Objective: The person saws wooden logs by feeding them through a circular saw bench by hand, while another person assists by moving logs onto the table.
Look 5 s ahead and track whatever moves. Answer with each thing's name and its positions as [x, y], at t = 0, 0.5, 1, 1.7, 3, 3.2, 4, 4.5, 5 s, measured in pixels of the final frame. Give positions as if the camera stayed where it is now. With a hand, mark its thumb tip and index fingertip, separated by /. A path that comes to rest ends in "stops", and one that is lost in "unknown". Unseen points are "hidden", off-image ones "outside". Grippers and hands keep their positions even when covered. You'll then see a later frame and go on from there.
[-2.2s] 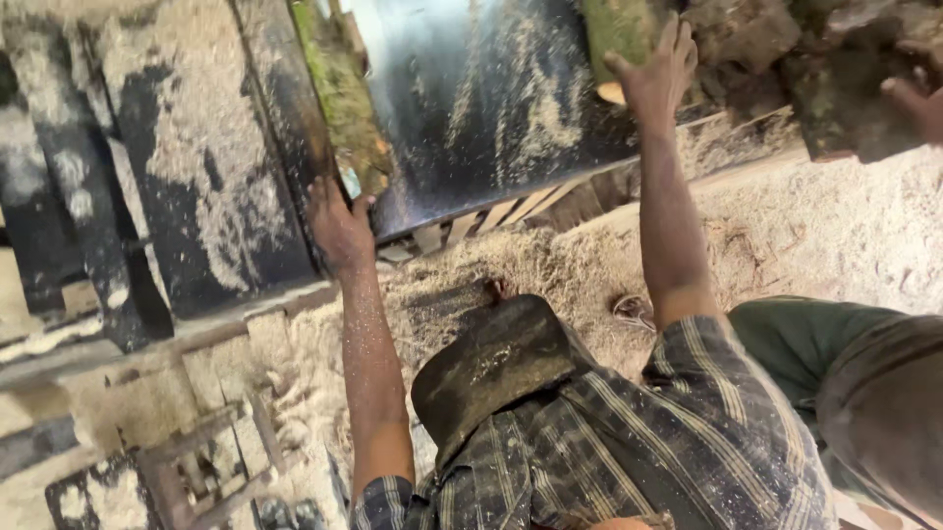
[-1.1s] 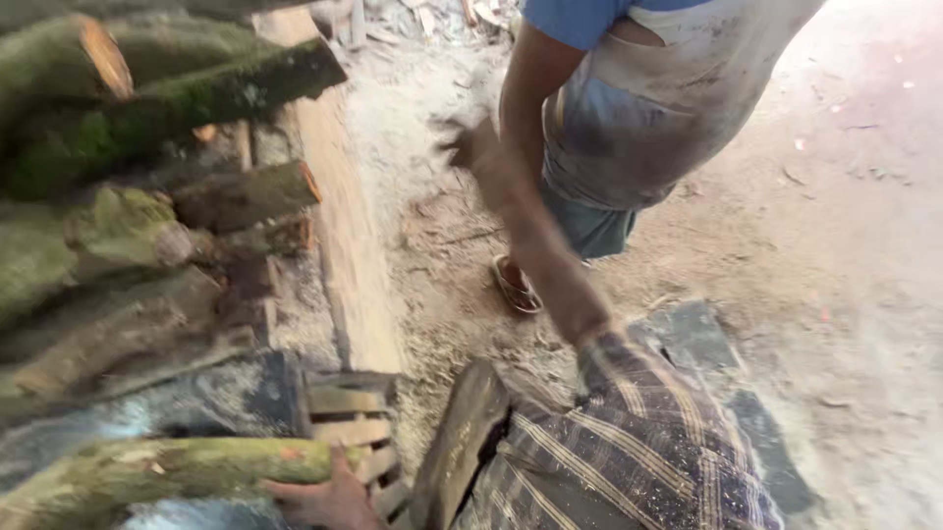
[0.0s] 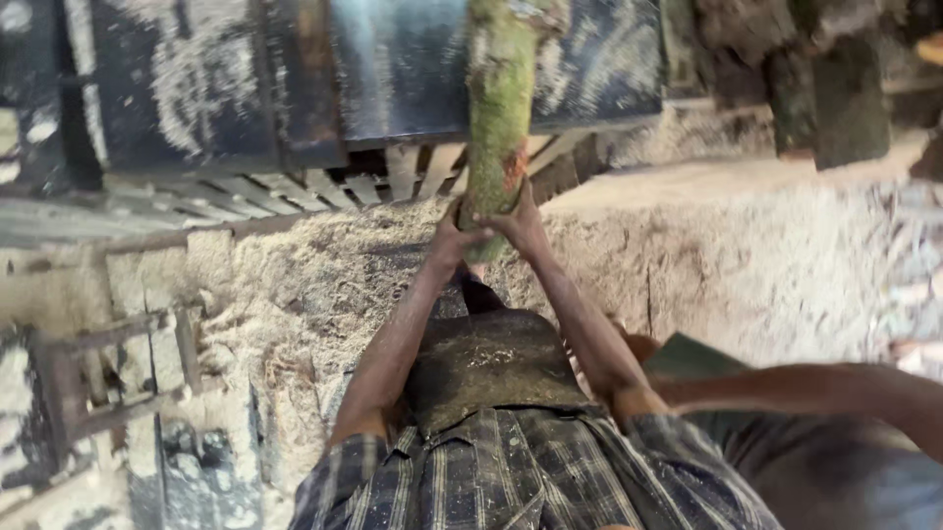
mossy green log with branch stub: [501, 103] [474, 146] [505, 169] [467, 167] [432, 39] [481, 84] [443, 119] [431, 53] outside
left hand: [500, 239]/[473, 192] [495, 306]/[455, 259] [489, 264]/[459, 224] [474, 270]/[469, 252] [450, 108]/[467, 113] [473, 183]/[468, 168] [476, 264]/[445, 208] [457, 201]/[430, 151] [435, 92]/[415, 55]
right hand: [477, 217]/[522, 170] [470, 269]/[503, 225] [514, 267]/[471, 261] [478, 293]/[491, 240] [464, 117]/[446, 112] [480, 211]/[499, 162] [437, 232]/[487, 165] [427, 178]/[480, 107] [413, 66]/[458, 1]

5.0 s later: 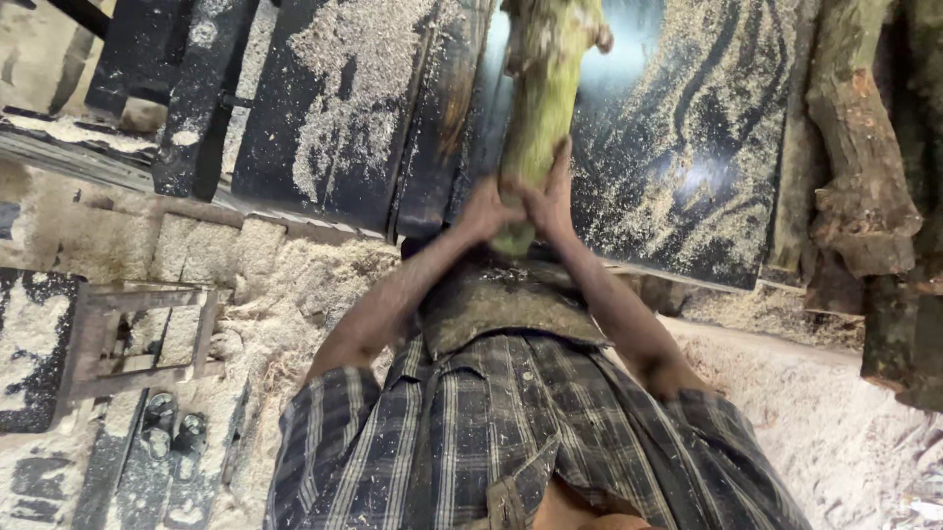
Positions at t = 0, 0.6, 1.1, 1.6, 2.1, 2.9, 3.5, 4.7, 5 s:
mossy green log with branch stub: [541, 96] [553, 168] [528, 261] [524, 148] [529, 69] [535, 9] [544, 3] [675, 113] [711, 143]
left hand: [526, 214]/[515, 171] [536, 284]/[505, 228] [488, 350]/[502, 319] [504, 301]/[486, 243] [504, 217]/[489, 173] [519, 105]/[513, 85] [428, 124]/[407, 100] [398, 139]/[381, 124] [413, 197]/[390, 165]
right hand: [512, 185]/[572, 139] [534, 257]/[553, 236] [500, 359]/[547, 311] [499, 251]/[546, 213] [502, 170]/[550, 135] [554, 45]/[567, 31] [564, 30]/[575, 17] [746, 66]/[740, 70] [717, 146]/[768, 133]

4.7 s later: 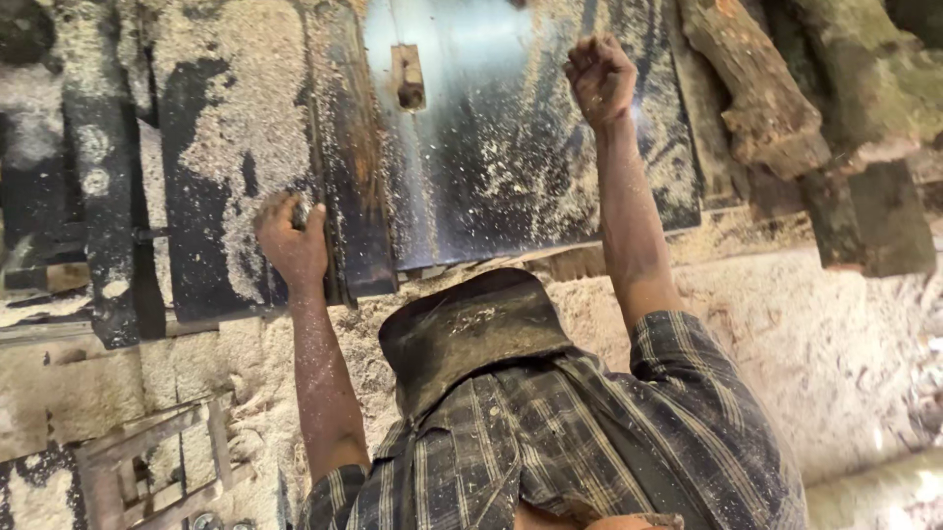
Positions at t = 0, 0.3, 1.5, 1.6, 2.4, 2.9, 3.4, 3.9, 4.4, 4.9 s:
mossy green log with branch stub: [566, 101] [608, 115] [416, 180] [414, 178] [406, 111] [414, 93] [413, 67] [534, 69] [482, 204] [394, 195]
left hand: [321, 209]/[303, 201] [355, 255]/[325, 234] [432, 295]/[417, 272] [430, 283]/[416, 262] [413, 185]/[399, 163] [421, 431]/[428, 408] [445, 462]/[436, 408] [373, 424]/[343, 405] [476, 357]/[449, 304] [408, 348]/[400, 327]
right hand: [604, 43]/[601, 48] [611, 118]/[653, 91] [415, 265]/[448, 223] [416, 256]/[447, 215] [420, 129]/[428, 110] [419, 114]/[426, 93] [448, 90]/[443, 73] [570, 68]/[603, 45] [475, 286]/[517, 227] [388, 295]/[434, 230]

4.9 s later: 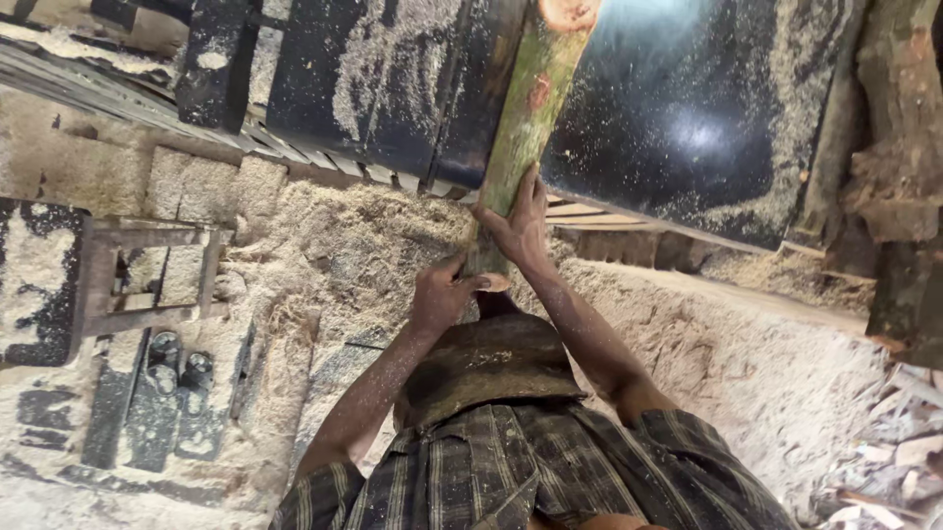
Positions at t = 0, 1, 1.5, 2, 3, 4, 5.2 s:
mossy green log with branch stub: [530, 118] [538, 85] [543, 20] outside hidden hidden hidden
brown crooked log with knobby end: [906, 118] [906, 118] [906, 118] [884, 153] [860, 148] [565, 232] [514, 235]
left hand: [484, 279]/[472, 253] [492, 219]/[483, 188] [505, 65]/[501, 72] [476, 146]/[459, 94] [474, 147]/[457, 100] [536, 357]/[519, 314] [522, 357]/[511, 332]
right hand: [473, 217]/[541, 167] [508, 218]/[526, 200] [529, 90]/[543, 74] [820, 121]/[887, 105] [819, 171]/[833, 158] [549, 359]/[567, 301] [507, 379]/[539, 331]

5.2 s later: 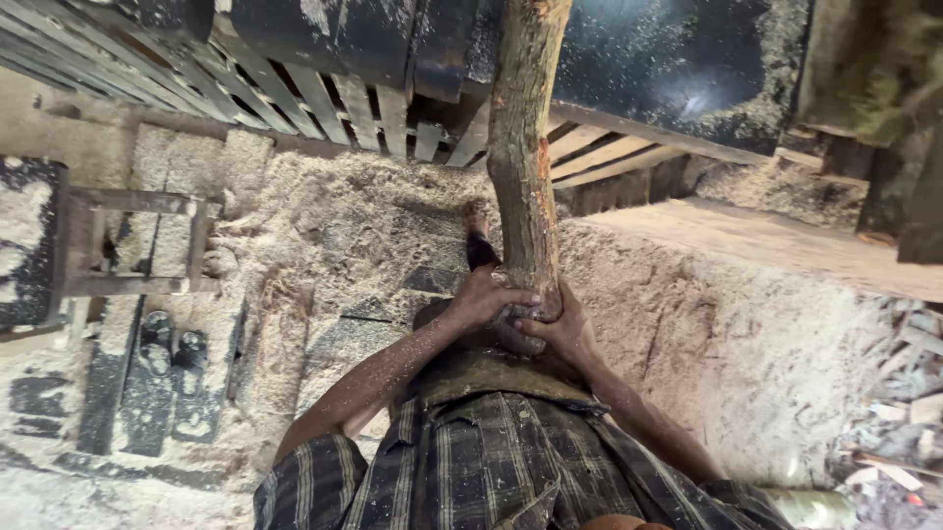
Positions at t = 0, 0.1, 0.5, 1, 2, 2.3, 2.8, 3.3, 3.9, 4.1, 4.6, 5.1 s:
brown crooked log with knobby end: [523, 162] [522, 151] [524, 111] [534, 26] outside outside [644, 114] [639, 7] outside outside outside outside
left hand: [533, 301]/[521, 279] [532, 295]/[520, 276] [531, 253]/[521, 236] [541, 166]/[523, 157] outside/[558, 12] [641, 3]/[641, 6] [581, 177]/[616, 200] [564, 163]/[482, 31] [521, 38]/outside outside outside [452, 63]/[410, 10]
right hand: [518, 325]/[550, 279] [515, 322]/[548, 275] [514, 280]/[541, 237] [524, 190]/[555, 150] outside outside/[654, 3] [611, 244]/[680, 193] [546, 99]/[560, 84] outside outside [583, 112]/[593, 88] [601, 60]/outside

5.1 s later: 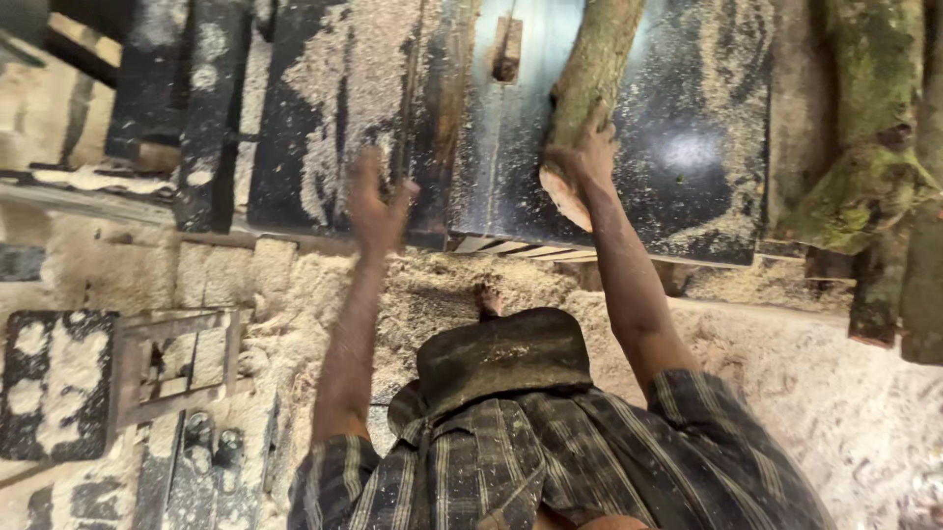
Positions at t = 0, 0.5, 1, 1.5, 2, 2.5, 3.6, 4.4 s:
brown crooked log with knobby end: [592, 96] [515, 220] [504, 194] [509, 160] [513, 107] [519, 63] [639, 85] [516, 212]
left hand: [411, 178]/[374, 144] [523, 382]/[488, 319] [513, 326]/[483, 272] [510, 300]/[486, 246] [515, 205]/[489, 164] [514, 136]/[482, 105] [509, 355]/[493, 325] [502, 381]/[480, 337]
right hand: [541, 155]/[609, 98] [508, 401]/[549, 319] [505, 340]/[536, 263] [509, 300]/[539, 230] [520, 204]/[541, 147] [528, 123]/[544, 58] [621, 102]/[649, 59] [486, 272]/[529, 238]

